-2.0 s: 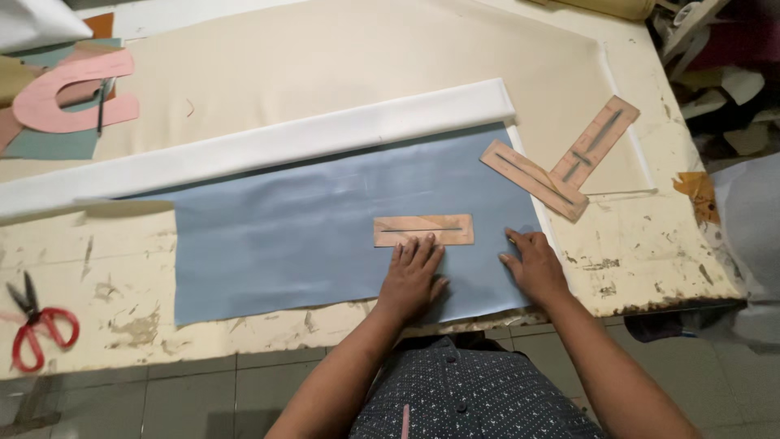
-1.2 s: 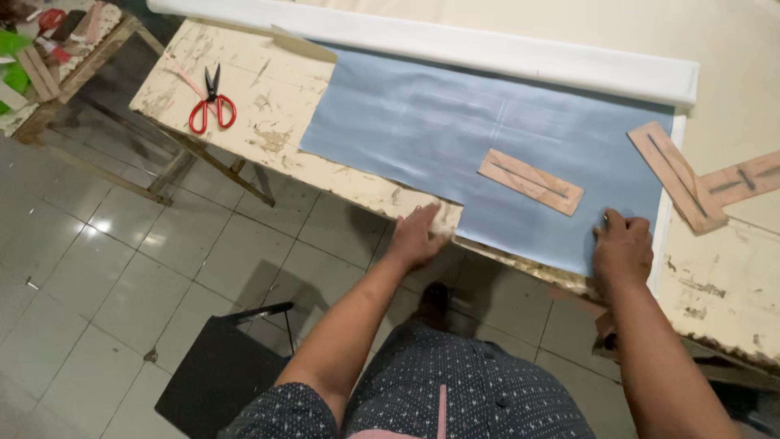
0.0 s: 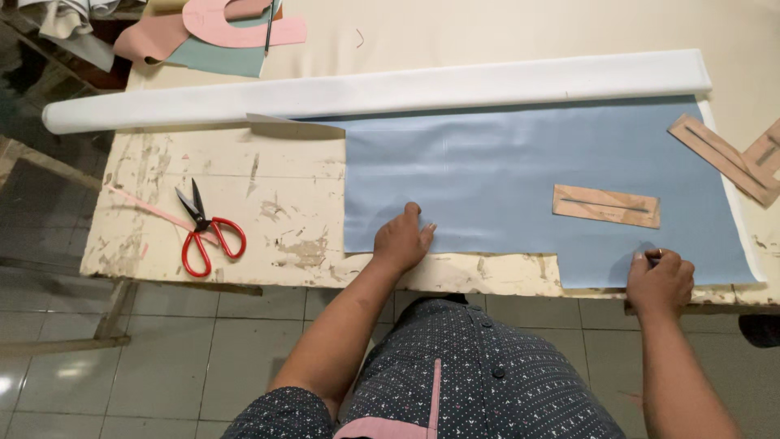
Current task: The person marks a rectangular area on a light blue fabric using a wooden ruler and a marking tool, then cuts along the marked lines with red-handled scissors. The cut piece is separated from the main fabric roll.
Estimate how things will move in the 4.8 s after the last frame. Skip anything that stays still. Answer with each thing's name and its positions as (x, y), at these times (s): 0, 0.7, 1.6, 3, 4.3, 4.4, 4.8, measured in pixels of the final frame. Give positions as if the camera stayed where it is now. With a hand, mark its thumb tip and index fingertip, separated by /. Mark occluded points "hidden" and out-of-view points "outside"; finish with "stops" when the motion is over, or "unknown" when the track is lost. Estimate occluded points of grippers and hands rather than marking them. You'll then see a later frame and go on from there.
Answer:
thin marking pen: (653, 254) (660, 254) (662, 258) (669, 263) (630, 264) (632, 253) (626, 206)
left hand: (434, 224)/(417, 210) (433, 211)/(417, 188) (466, 231)/(463, 196) (467, 222)/(461, 192) (485, 210)/(482, 183) stops
right hand: (635, 247)/(657, 245) (642, 247)/(663, 245) (647, 252)/(665, 244) (660, 265)/(667, 259) (628, 264)/(628, 253) (630, 256)/(629, 244) (626, 210)/(623, 193)

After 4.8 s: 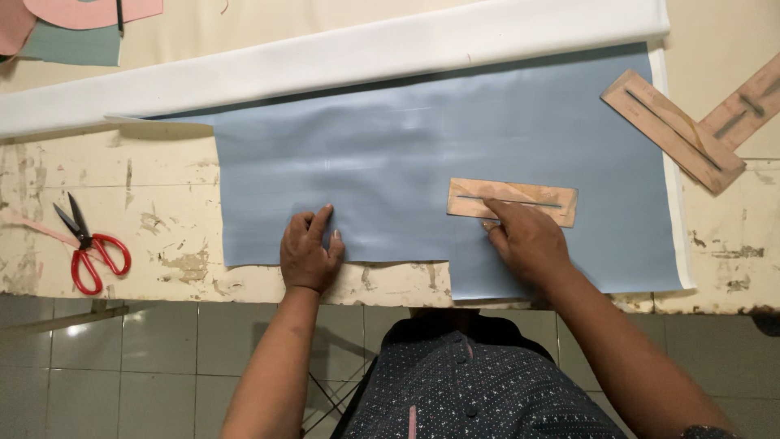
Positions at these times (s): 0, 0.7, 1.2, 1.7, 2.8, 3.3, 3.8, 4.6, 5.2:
rectangular wooden ruler template with slot: (512, 200) (512, 200) (512, 200) (512, 200) (514, 232) (606, 141) (650, 120) stops
light blue fabric roll with white backing: (414, 159) (414, 159) (414, 159) (414, 159) (414, 159) (421, 178) (422, 133) (429, 110) (446, 81)
thin marking pen: (491, 223) (489, 177) hidden hidden (581, 230) (675, 179) hidden hidden hidden
left hand: (336, 233)/(329, 205) (334, 234)/(327, 207) (338, 234)/(330, 208) (346, 229)/(338, 203) (342, 243)/(328, 225) (433, 114)/(417, 67) outside outside outside
right hand: (490, 228)/(491, 206) (481, 179)/(498, 142) (538, 189)/(555, 169) (561, 197)/(585, 175) (559, 246)/(586, 215) (648, 170)/(673, 159) (691, 157)/(703, 148) (686, 155)/(707, 145) (684, 156)/(707, 148)

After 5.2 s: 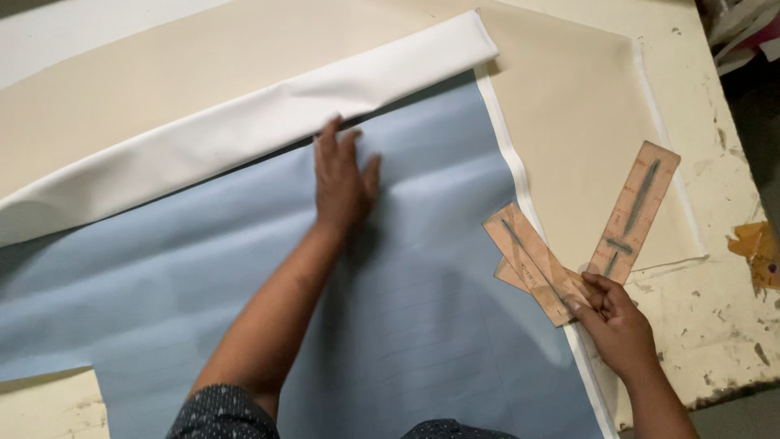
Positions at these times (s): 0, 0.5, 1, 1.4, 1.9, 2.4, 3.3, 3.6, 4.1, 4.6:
rectangular wooden ruler template with slot: (535, 263) (544, 279) (560, 290) (567, 285) (556, 267) (557, 273) (170, 355) (79, 377) (51, 396) (29, 413)
light blue fabric roll with white backing: (335, 274) (305, 336) (368, 373) (395, 391) (367, 378) (370, 401) outside stops
thin marking pen: hidden hidden hidden hidden hidden hidden (274, 332) (170, 325) (140, 342) (153, 348)
left hand: (380, 155)/(358, 127) (448, 402)/(436, 358) (468, 387)/(448, 351) (518, 424)/(495, 393) (499, 433)/(485, 395) outside/(485, 400) (69, 418)/(44, 388) (92, 425)/(67, 398) (87, 432)/(60, 406) outside/(53, 415)
right hand: (571, 301)/(588, 279) (578, 304)/(593, 278) (590, 296)/(602, 272) (603, 293)/(611, 266) (596, 280)/(608, 260) (592, 281)/(608, 272) (259, 336)/(269, 325) (163, 333)/(168, 322) (137, 350)/(137, 342) (149, 359)/(138, 341)

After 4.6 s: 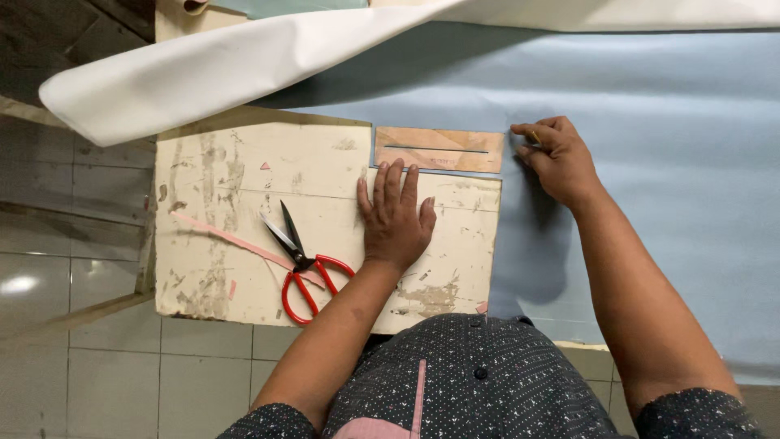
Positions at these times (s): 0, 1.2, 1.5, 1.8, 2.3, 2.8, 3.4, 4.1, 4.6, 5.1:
rectangular wooden ruler template with slot: (439, 150) (442, 153) (443, 152) (444, 151) (441, 152) (440, 152) (444, 151) (451, 150) (454, 152) (403, 147)
thin marking pen: (534, 139) hidden hidden hidden hidden hidden (522, 144) (389, 128) (383, 123) hidden
left hand: (428, 203)/(411, 170) (433, 204)/(414, 170) (433, 202)/(415, 168) (433, 203)/(414, 168) (431, 207)/(413, 169) (431, 206)/(412, 170) (456, 161)/(441, 131) (452, 162)/(444, 135) (459, 163)/(452, 137) (457, 167)/(444, 132)
right hand: (521, 149)/(513, 129) (504, 164)/(509, 132) (505, 163)/(511, 131) (505, 162)/(510, 130) (508, 163)/(509, 133) (504, 164)/(507, 133) (510, 161)/(513, 134) (380, 139)/(385, 140) (373, 132)/(381, 132) (385, 111)/(387, 111)

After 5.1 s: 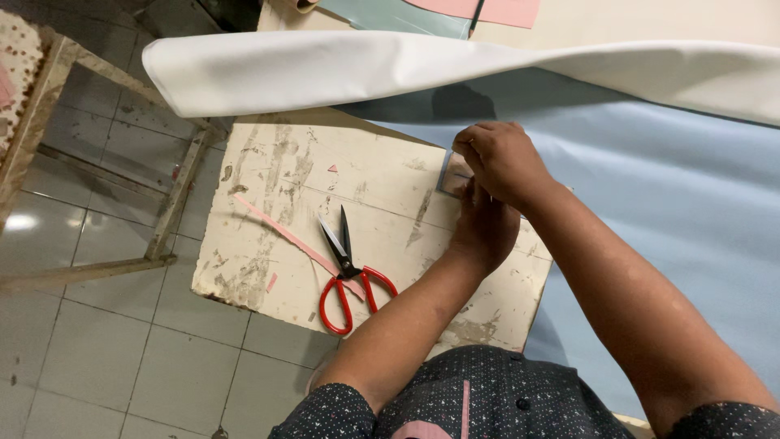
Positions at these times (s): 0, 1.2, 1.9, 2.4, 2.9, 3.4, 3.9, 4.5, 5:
rectangular wooden ruler template with slot: (461, 180) (500, 191) (513, 194) (511, 196) (505, 193) (504, 192) (510, 192) (536, 173) (693, 236)
thin marking pen: hidden (583, 230) (508, 217) (473, 210) (584, 221) (578, 212) hidden hidden hidden
left hand: (510, 210)/(505, 175) (514, 203)/(513, 196) (540, 168)/(514, 196) (539, 167)/(516, 194) (522, 227)/(518, 196) (508, 254)/(504, 206) (507, 255)/(510, 205) (497, 246)/(495, 205) (498, 237)/(496, 197)
right hand: (460, 146)/(460, 146) (571, 230)/(569, 227) (497, 217)/(496, 208) (467, 214)/(456, 198) (582, 222)/(581, 215) (566, 209)/(569, 204) (461, 179)/(459, 174) (566, 216)/(586, 209) (703, 285)/(703, 283)

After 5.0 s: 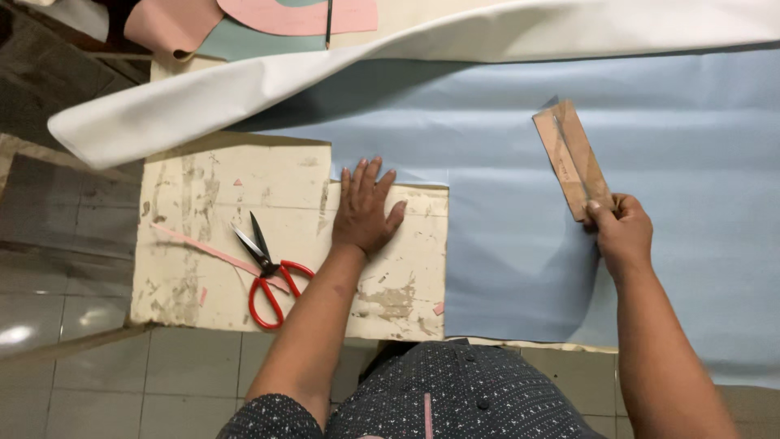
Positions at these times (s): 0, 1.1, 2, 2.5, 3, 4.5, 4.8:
rectangular wooden ruler template with slot: (574, 161) (516, 170) stops
left hand: (403, 204)/(391, 169) (449, 176)/(455, 162) (453, 183)/(453, 159) (449, 179)/(454, 159) (452, 186)/(457, 173) (519, 220)/(517, 180) (516, 220)/(513, 183)
right hand: (594, 201)/(597, 200) (565, 173)/(569, 177) (567, 184)/(568, 159) (565, 184)/(567, 160) (565, 184)/(566, 161) (460, 142)/(462, 143) (474, 148)/(471, 147)

